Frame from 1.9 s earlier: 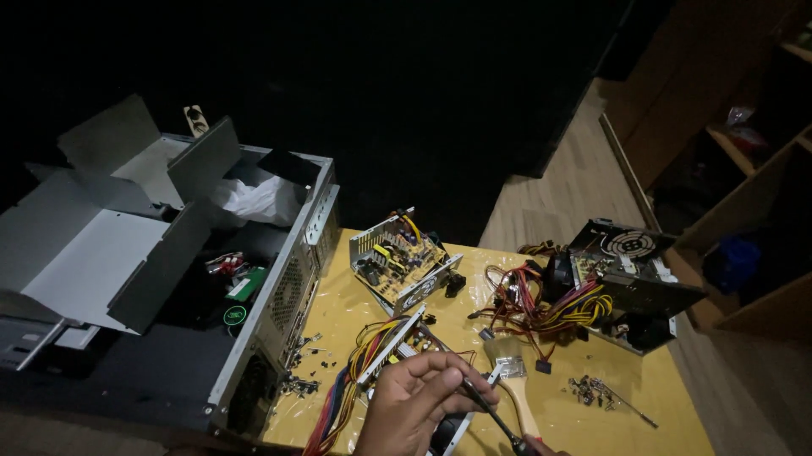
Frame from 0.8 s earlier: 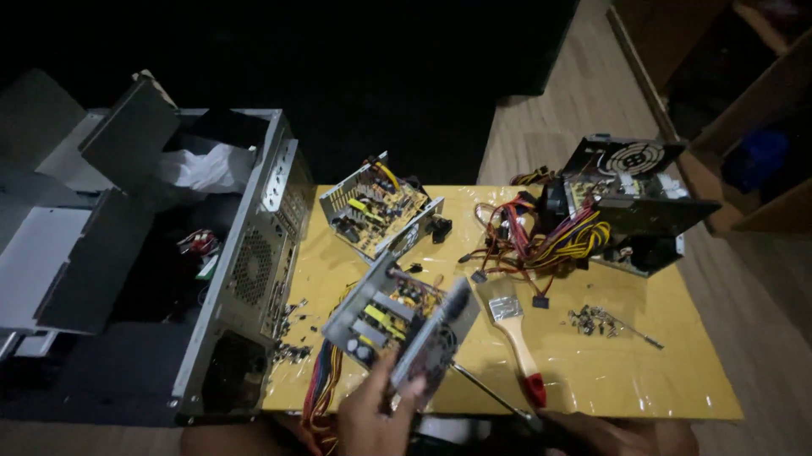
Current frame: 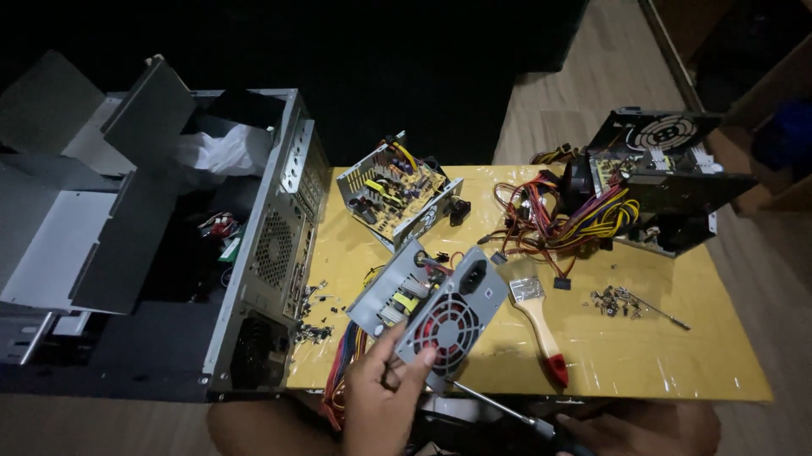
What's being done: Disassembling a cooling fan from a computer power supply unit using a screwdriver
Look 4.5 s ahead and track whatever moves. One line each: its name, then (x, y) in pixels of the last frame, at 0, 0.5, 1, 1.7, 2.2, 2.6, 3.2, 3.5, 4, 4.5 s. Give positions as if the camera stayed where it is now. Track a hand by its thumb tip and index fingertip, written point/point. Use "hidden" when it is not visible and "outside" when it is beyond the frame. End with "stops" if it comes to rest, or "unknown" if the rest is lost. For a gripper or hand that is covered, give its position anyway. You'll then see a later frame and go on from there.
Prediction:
grey power supply unit with red fan: (428, 310) (430, 313) (420, 307) (399, 315) (399, 314) (404, 315) (408, 317) stops
screwdriver with green and black handle: (539, 427) (543, 430) (537, 384) (537, 391) (526, 387) (529, 394) (548, 395) (535, 393) (546, 397) (557, 406)
left hand: (431, 352)/(415, 323) (448, 358)/(424, 330) (435, 343)/(405, 315) (426, 347)/(410, 315) (423, 346)/(417, 321) (428, 349)/(425, 325) (436, 352)/(431, 329) (434, 348)/(421, 322) (440, 354)/(420, 323) (444, 356)/(437, 332)
right hand: (641, 420)/(596, 426) (583, 411)/(581, 382) (600, 429)/(556, 369) (572, 434)/(590, 395) (570, 439)/(555, 387) (588, 434)/(561, 394) (569, 433)/(575, 400) (584, 436)/(565, 388) (586, 433)/(567, 386) (579, 444)/(584, 387)

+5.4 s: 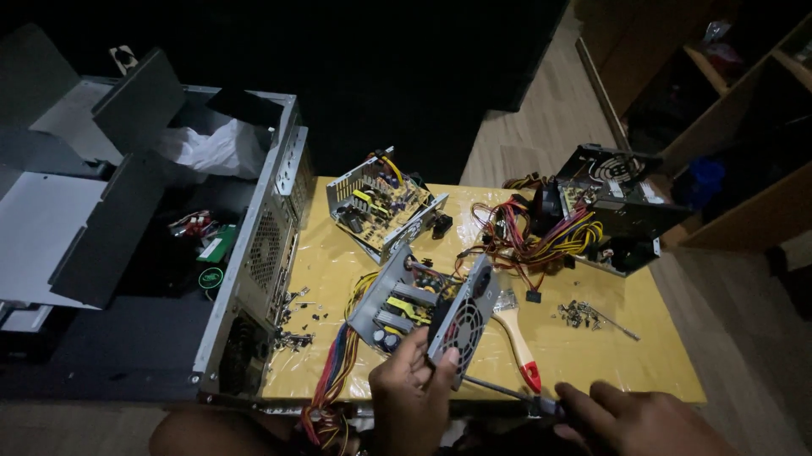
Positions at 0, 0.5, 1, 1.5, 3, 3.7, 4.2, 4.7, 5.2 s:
grey power supply unit with red fan: (422, 312) (421, 311) (422, 311) (422, 312) (421, 308) (425, 300) (438, 318) stops
screwdriver with green and black handle: (542, 403) (543, 401) (542, 397) (541, 397) (564, 373) (578, 363) (581, 344) (570, 348) (566, 350)
left hand: (450, 352)/(428, 327) (445, 348)/(430, 327) (443, 346)/(422, 326) (445, 346)/(423, 325) (438, 340)/(428, 325) (406, 308)/(406, 306) (464, 337)/(443, 292) (474, 345)/(471, 309) (476, 350)/(473, 310)
right hand: (566, 441)/(563, 391) (568, 432)/(574, 394) (572, 427)/(569, 388) (574, 428)/(562, 387) (595, 408)/(575, 365) (599, 391)/(598, 363) (595, 380)/(603, 348) (598, 388)/(595, 351) (591, 397)/(586, 352)

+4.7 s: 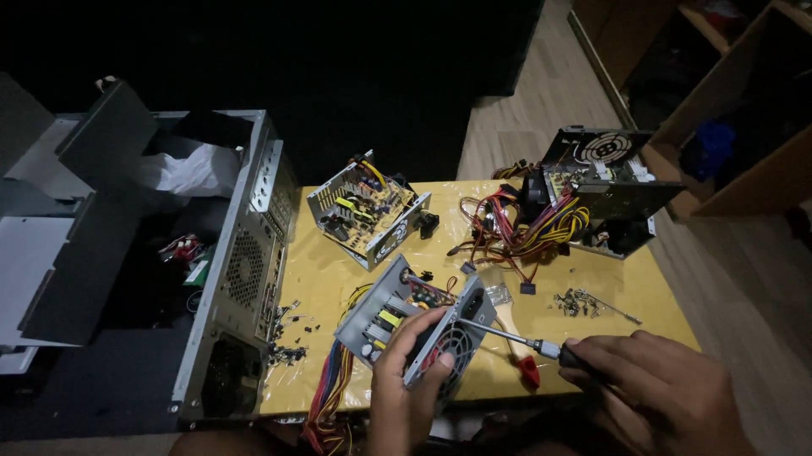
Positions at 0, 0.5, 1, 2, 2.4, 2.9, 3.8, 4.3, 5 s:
grey power supply unit with red fan: (414, 324) (413, 322) (418, 326) (425, 327) (420, 310) stops
screwdriver with green and black handle: (546, 347) (542, 349) (552, 356) (703, 346) (595, 288) (560, 276) (581, 281) (583, 315) (515, 384)
left hand: (447, 351)/(448, 312) (452, 355)/(452, 312) (459, 355)/(457, 317) (467, 364)/(466, 330) (456, 358)/(459, 323) (443, 385)/(424, 333) (413, 402)/(392, 365) (534, 362)/(537, 362) (429, 350)/(433, 342)
right hand: (576, 387)/(571, 349) (570, 396)/(563, 350) (606, 386)/(577, 354) (655, 358)/(657, 348) (593, 307)/(602, 294) (568, 292)/(580, 286) (569, 300)/(577, 292) (547, 367)/(563, 350) (556, 420)/(540, 369)

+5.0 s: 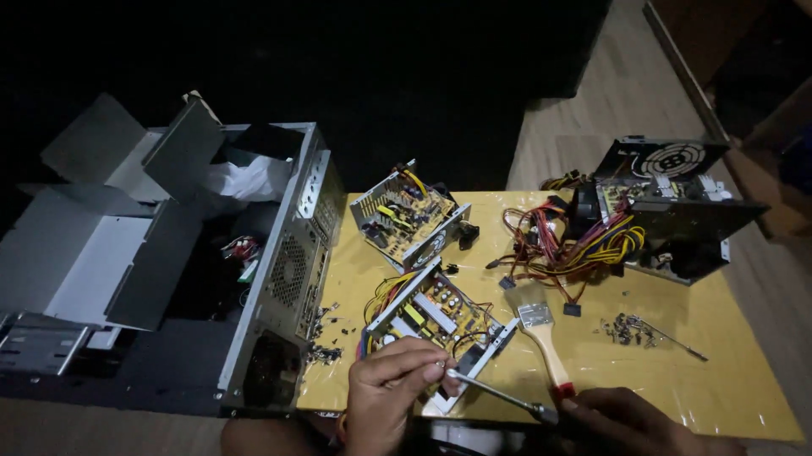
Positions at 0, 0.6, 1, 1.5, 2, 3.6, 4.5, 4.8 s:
screwdriver with green and black handle: (540, 412) (548, 416) (537, 416) (545, 413) (543, 427) (558, 417) stops
small metal screw: (448, 371) (455, 375) (453, 375) (472, 353) (462, 365) (462, 378) hidden hidden
left hand: (443, 369)/(448, 360) (449, 375)/(455, 370) (448, 372)/(457, 372) (466, 403)/(452, 355) (441, 371)/(422, 347) (466, 392)/(446, 364) stops
right hand: outside/(568, 399) outside/(575, 408) (598, 448)/(565, 405) (569, 442)/(560, 410) (647, 415)/(590, 395) outside/(587, 412) outside/(597, 404) outside/(592, 412)

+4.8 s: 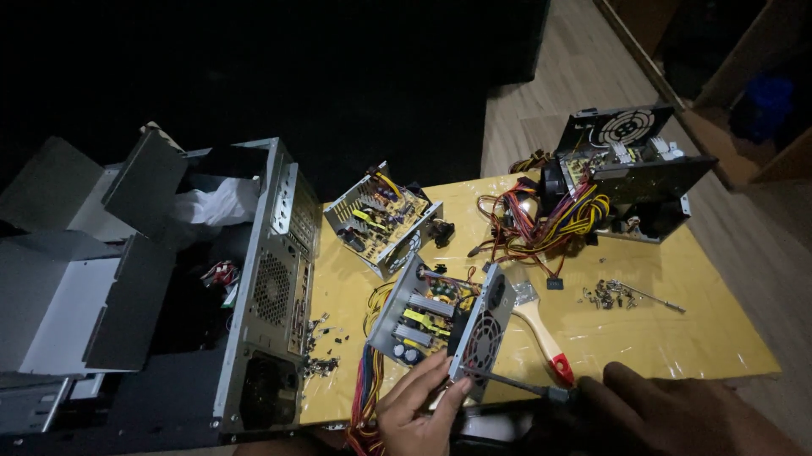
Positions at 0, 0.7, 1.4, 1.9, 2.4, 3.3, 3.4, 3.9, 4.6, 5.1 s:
screwdriver with green and black handle: (553, 394) (550, 389) (552, 382) (548, 383) (551, 393) (671, 306) (662, 301) (633, 302) (622, 308) (620, 306)
left hand: (468, 382)/(446, 356) (469, 380)/(447, 356) (473, 381)/(450, 355) (470, 381)/(450, 357) (473, 383)/(453, 360) (470, 424)/(458, 385) (465, 425)/(457, 381) (437, 417)/(446, 381) (450, 421)/(451, 384) (456, 420)/(456, 377)
right hand: (624, 441)/(586, 380) (621, 417)/(591, 381) (591, 434)/(585, 380) (571, 432)/(561, 360) (591, 434)/(579, 371) (658, 319)/(679, 321) (651, 313)/(673, 311) (646, 317)/(647, 305) (636, 319)/(631, 302) (631, 316)/(627, 300)

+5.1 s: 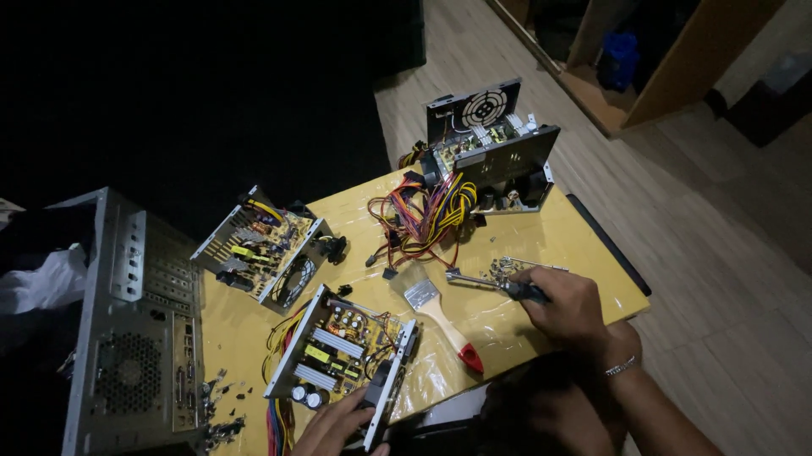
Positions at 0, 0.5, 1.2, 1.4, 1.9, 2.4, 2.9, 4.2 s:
grey power supply unit with red fan: (341, 356) (343, 360) (343, 360) (343, 360) (343, 360) (343, 360) (343, 360) (323, 358)
screwdriver with green and black handle: (510, 288) (518, 287) (500, 382) (489, 389) (468, 417) (468, 413) (469, 413) (488, 396)
left hand: (383, 446)/(377, 399) (364, 441)/(354, 392) (470, 409)/(470, 416) (464, 410)/(464, 417) (390, 368)/(407, 360) (400, 371)/(418, 366) (396, 376)/(412, 366) (324, 375)/(303, 344)
right hand: (522, 295)/(515, 281) (526, 292)/(526, 283) (468, 406)/(479, 396) (466, 406)/(469, 402) (461, 387)/(498, 333) (485, 437)/(449, 398) (483, 440)/(459, 405) (517, 426)/(508, 386)

